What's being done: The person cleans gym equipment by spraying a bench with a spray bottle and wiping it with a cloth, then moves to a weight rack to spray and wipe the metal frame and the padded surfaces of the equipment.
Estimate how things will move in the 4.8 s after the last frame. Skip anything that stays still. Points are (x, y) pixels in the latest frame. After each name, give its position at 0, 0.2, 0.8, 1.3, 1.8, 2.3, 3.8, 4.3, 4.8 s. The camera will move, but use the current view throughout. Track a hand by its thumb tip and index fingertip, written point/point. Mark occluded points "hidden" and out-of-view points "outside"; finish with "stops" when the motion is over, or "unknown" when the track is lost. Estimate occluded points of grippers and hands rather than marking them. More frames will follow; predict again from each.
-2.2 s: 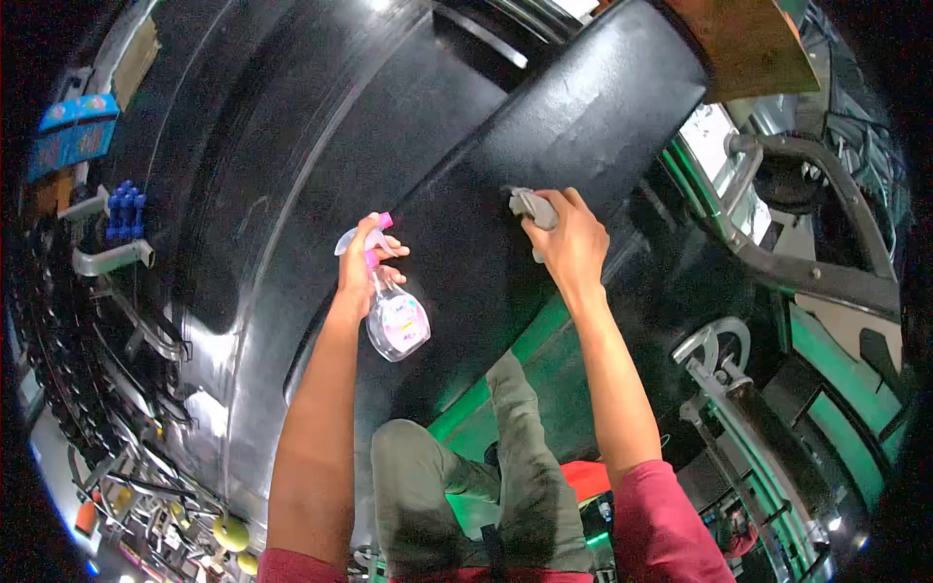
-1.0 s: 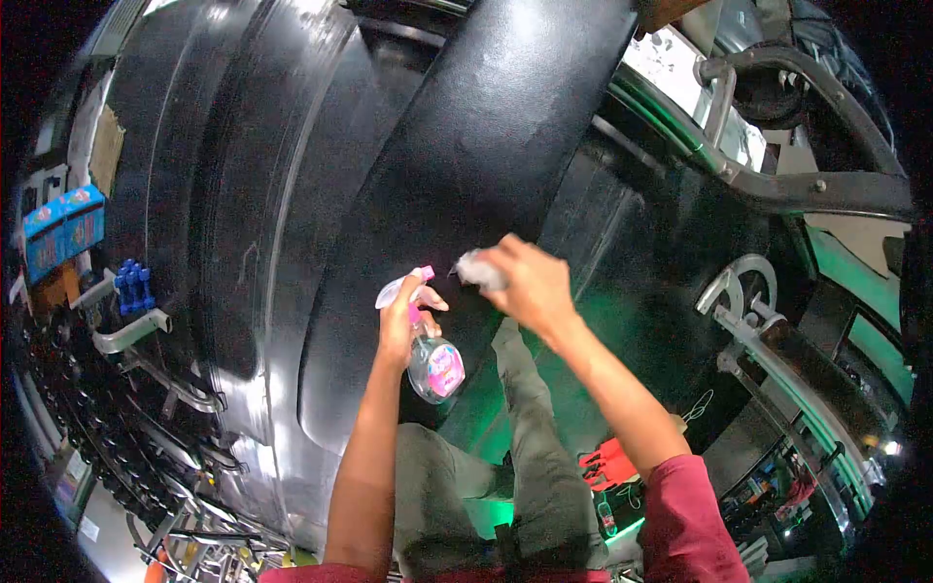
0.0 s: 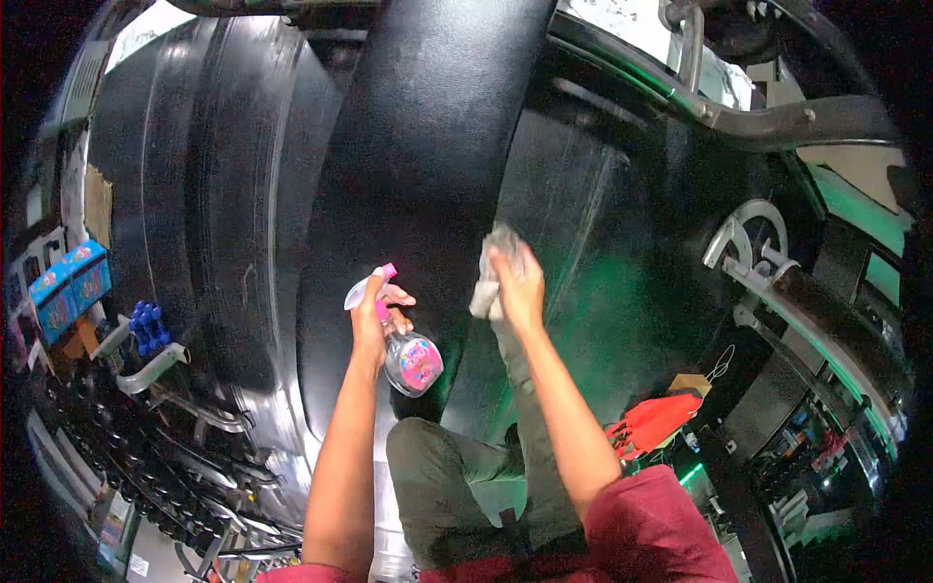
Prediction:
clear spray bottle with pink nozzle: (407, 347) (408, 347) (405, 347) (420, 392) (411, 402) (409, 404) (379, 384) (362, 390) (359, 391)
crumpled grey cloth: (494, 268) (496, 242) (492, 275) (494, 326) (452, 329) (437, 301) (382, 278) (353, 293) (338, 303)
left hand: (378, 270)/(398, 288) (376, 268)/(396, 282) (377, 268)/(398, 291) (404, 319)/(418, 320) (367, 348)/(388, 352) (371, 353)/(392, 358) (318, 333)/(340, 322) (302, 339)/(336, 339) (303, 338)/(332, 336)
right hand: (494, 249)/(505, 238) (499, 219)/(508, 213) (497, 253)/(515, 245) (499, 312)/(511, 298) (464, 341)/(450, 318) (450, 310)/(439, 287) (390, 288)/(378, 264) (367, 301)/(349, 283) (350, 308)/(330, 287)

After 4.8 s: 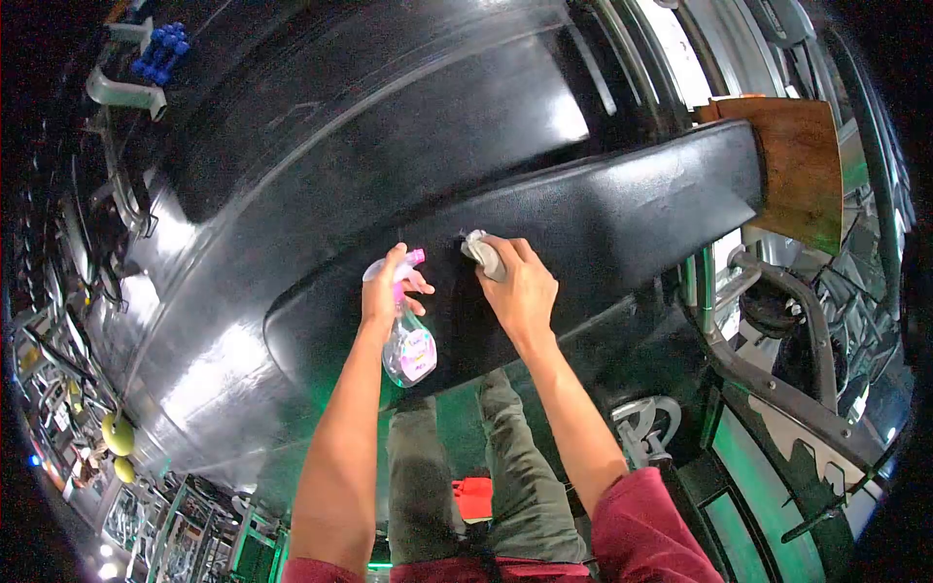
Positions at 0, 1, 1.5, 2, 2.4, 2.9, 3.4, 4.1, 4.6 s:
clear spray bottle with pink nozzle: (407, 335) (409, 333) (409, 333) (402, 338) (362, 331) (351, 342) (352, 340) (349, 338) (382, 374)
crumpled grey cloth: (484, 255) (505, 188) (499, 191) (454, 208) (466, 203) (472, 200) (483, 196) (415, 262) (422, 294)
left hand: (401, 242)/(414, 262) (405, 251)/(428, 270) (408, 252)/(430, 272) (394, 252)/(420, 266) (361, 233)/(382, 251) (356, 255)/(378, 274) (357, 254)/(376, 273) (351, 249)/(371, 267) (371, 288)/(395, 300)
right hand: (488, 268)/(496, 238) (494, 185)/(514, 176) (479, 190)/(504, 176) (435, 210)/(462, 185) (443, 201)/(474, 184) (445, 203)/(474, 181) (470, 210)/(485, 191) (416, 277)/(422, 249) (432, 306)/(428, 282)

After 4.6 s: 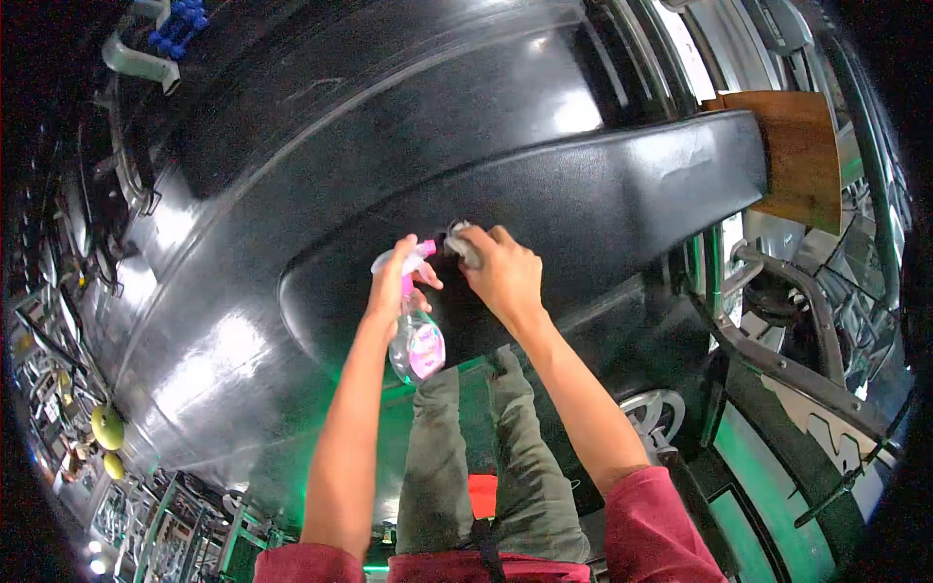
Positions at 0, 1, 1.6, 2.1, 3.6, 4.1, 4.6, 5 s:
clear spray bottle with pink nozzle: (415, 332) (433, 355) (433, 357) (436, 353) (437, 388) (425, 404) (402, 399) (397, 385)
crumpled grey cloth: (464, 245) (516, 282) (577, 292) (561, 308) (486, 363) (511, 366) (531, 343) (495, 339)
left hand: (412, 236)/(430, 256) (435, 274)/(452, 293) (435, 271)/(445, 286) (438, 267)/(448, 287) (456, 328)/(456, 330) (445, 349)/(440, 354) (402, 352)/(407, 358) (402, 319)/(398, 335)
right hand: (473, 258)/(472, 232) (516, 297)/(522, 273) (567, 302)/(582, 284) (554, 317)/(571, 299) (501, 355)/(499, 346) (520, 362)/(535, 351) (519, 347)/(534, 335) (488, 355)/(495, 339)

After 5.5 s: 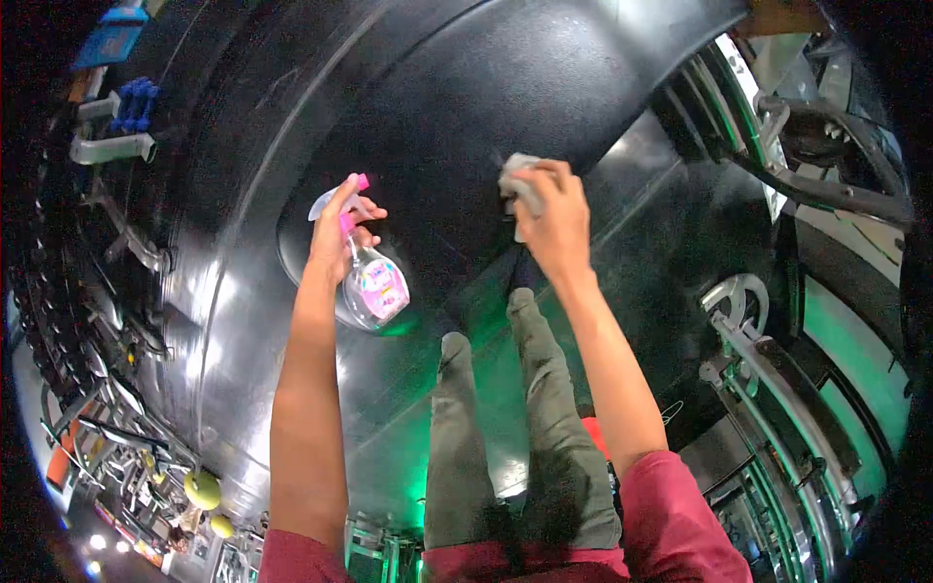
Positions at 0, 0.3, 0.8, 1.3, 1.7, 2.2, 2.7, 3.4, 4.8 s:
clear spray bottle with pink nozzle: (369, 273) (369, 273) (367, 273) (366, 269) (366, 273) (364, 272) (368, 272) (304, 212) (308, 262)
crumpled grey cloth: (520, 184) (460, 229) (455, 183) (471, 128) (440, 128) (432, 99) (404, 93) (395, 61) (310, 156)
left hand: (351, 175)/(365, 204) (342, 172)/(373, 204) (341, 174)/(374, 201) (342, 178)/(374, 198) (342, 179)/(376, 197) (341, 180)/(377, 197) (350, 184)/(384, 201) (307, 116)/(340, 138) (292, 180)/(329, 192)
right hand: (524, 203)/(520, 176) (472, 257)/(456, 233) (469, 208)/(451, 180) (472, 145)/(461, 119) (448, 141)/(433, 121) (441, 114)/(426, 85) (404, 109)/(405, 77) (396, 70)/(394, 47) (315, 168)/(301, 152)

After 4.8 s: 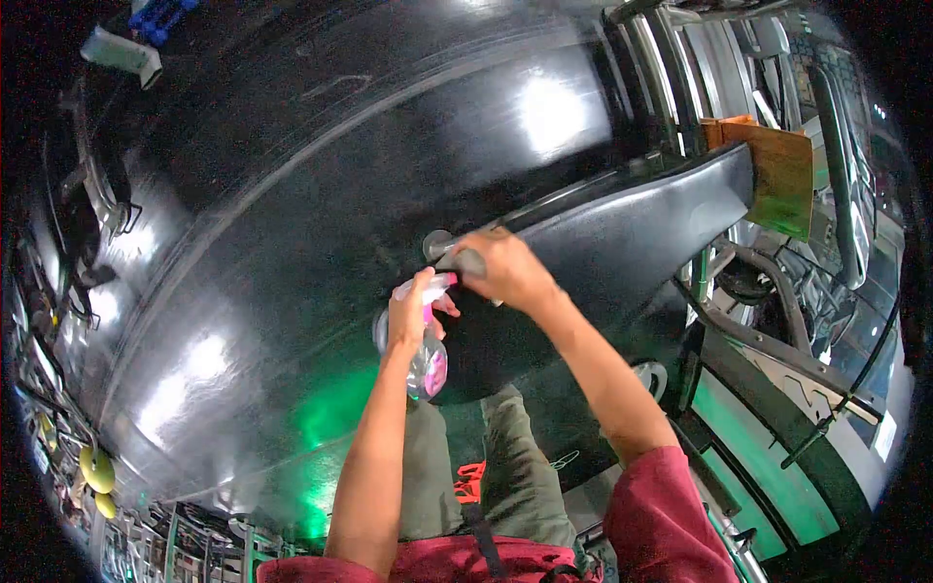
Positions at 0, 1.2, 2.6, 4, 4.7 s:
clear spray bottle with pink nozzle: (427, 353) (442, 380) (436, 377) (478, 423) (477, 419)
crumpled grey cloth: (468, 264) (514, 272) (507, 328) (553, 355) (519, 372)
left hand: (427, 269)/(449, 287) (427, 310)/(440, 309) (426, 301)/(438, 316) (489, 370)/(489, 366) (479, 362)/(483, 381)
right hand: (468, 277)/(460, 255) (517, 291)/(521, 268) (506, 344)/(514, 325) (548, 367)/(562, 352) (531, 362)/(530, 356)

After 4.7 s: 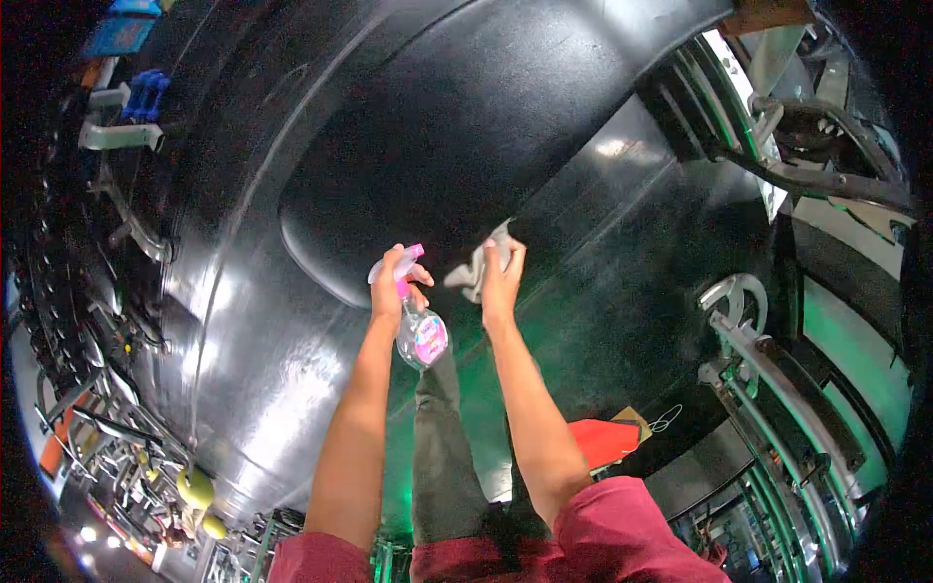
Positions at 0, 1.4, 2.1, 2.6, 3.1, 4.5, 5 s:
clear spray bottle with pink nozzle: (420, 324) (384, 366) (356, 320) (346, 312) (344, 310) (345, 307) (334, 278)
crumpled grey cloth: (484, 262) (425, 262) (395, 267) (382, 253) (392, 191) (315, 186) (303, 168)
left hand: (394, 243)/(421, 273) (350, 294)/(371, 295) (301, 254)/(331, 255) (306, 237)/(340, 246) (308, 238)/(345, 246) (299, 248)/(338, 249) (285, 232)/(321, 227)
right hand: (492, 242)/(499, 240) (434, 284)/(436, 255) (404, 289)/(392, 263) (398, 268)/(381, 242) (399, 201)/(394, 175) (332, 195)/(314, 185) (311, 171)/(299, 162)

